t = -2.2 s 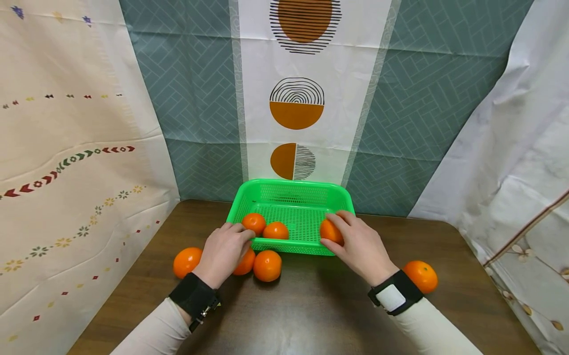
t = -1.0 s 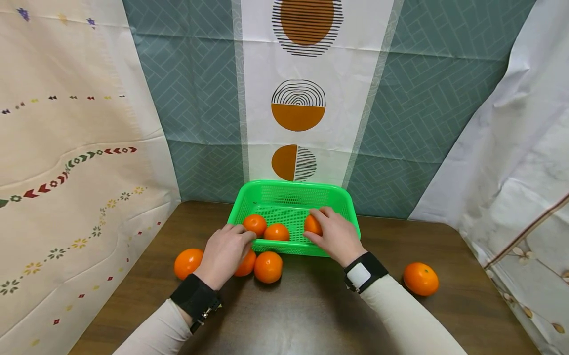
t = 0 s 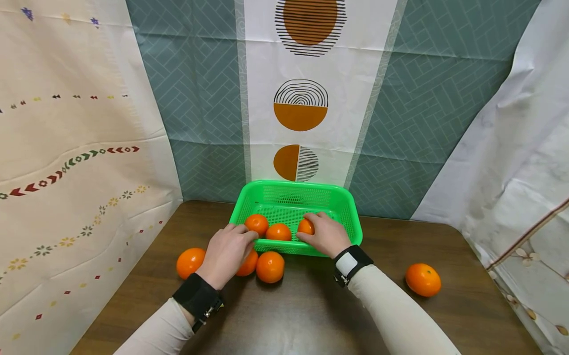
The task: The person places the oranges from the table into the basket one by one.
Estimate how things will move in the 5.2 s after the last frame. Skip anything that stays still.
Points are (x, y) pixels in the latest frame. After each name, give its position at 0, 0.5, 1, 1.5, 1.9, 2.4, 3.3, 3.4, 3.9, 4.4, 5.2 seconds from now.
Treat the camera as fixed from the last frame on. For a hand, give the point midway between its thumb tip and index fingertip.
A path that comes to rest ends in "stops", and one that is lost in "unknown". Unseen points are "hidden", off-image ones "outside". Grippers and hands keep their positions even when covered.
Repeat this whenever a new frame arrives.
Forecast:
right hand: (298, 227) (296, 230) (295, 232) (294, 232) (294, 232) (295, 230) (296, 226) (295, 226) (298, 224) (299, 227) (311, 237)

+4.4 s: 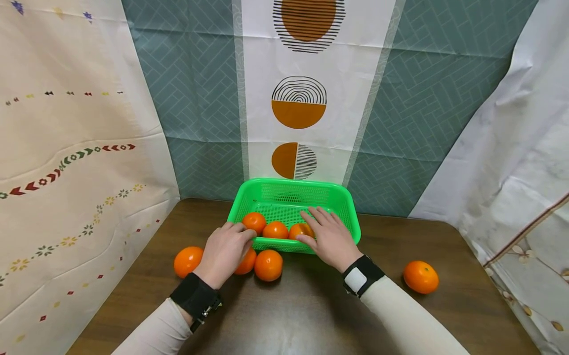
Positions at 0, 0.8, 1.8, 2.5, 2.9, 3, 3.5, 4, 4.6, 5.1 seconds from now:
right hand: (297, 226) (309, 236) (331, 246) unknown

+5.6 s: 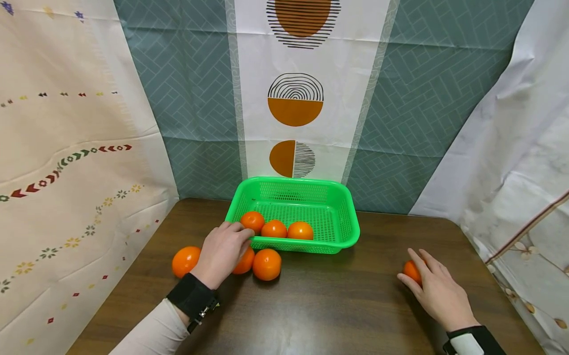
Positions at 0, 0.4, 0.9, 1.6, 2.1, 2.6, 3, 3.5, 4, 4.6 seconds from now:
orange: (420, 274) (420, 274) (419, 273) (417, 271) (410, 263) (396, 255) (386, 244) (369, 231) (354, 222) (347, 224)
right hand: (401, 265) (402, 267) (402, 268) (400, 266) (393, 257) (380, 250) (372, 240) (355, 228) (340, 221) (335, 222)

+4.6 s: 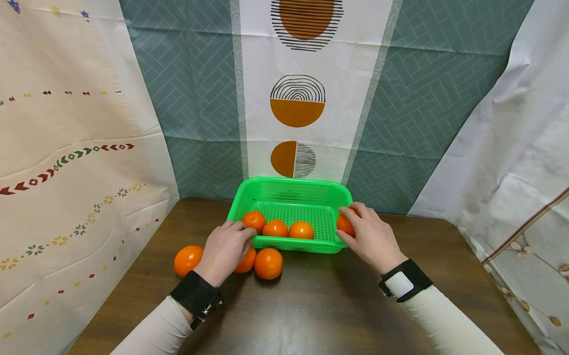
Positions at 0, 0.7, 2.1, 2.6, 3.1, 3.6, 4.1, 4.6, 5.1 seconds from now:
orange: (349, 223) (339, 224) (328, 230) (327, 232) stops
right hand: (336, 222) (326, 223) (316, 230) (315, 233) (315, 234) (315, 233) (315, 233) (315, 232) (312, 227)

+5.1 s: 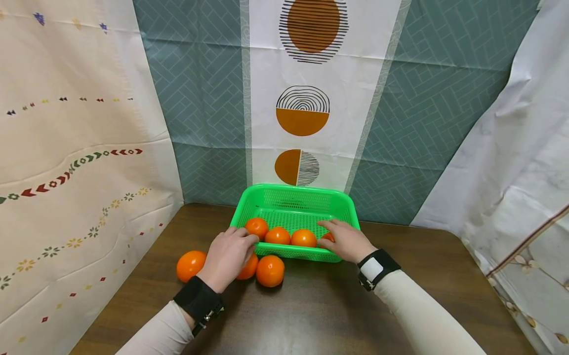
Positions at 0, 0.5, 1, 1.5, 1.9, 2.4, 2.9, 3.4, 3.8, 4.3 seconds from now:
right hand: (315, 234) (315, 236) (318, 249) (326, 257) (331, 258) (332, 256) stops

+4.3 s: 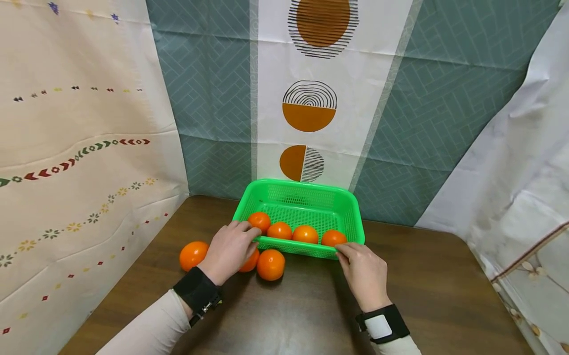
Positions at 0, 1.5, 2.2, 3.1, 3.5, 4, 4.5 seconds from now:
orange: (195, 256) (195, 256) (196, 253) (199, 245) (206, 228) (215, 217) (230, 209)
left hand: (255, 239) (204, 255) (203, 250) (206, 244) (212, 232) (221, 222) (235, 214)

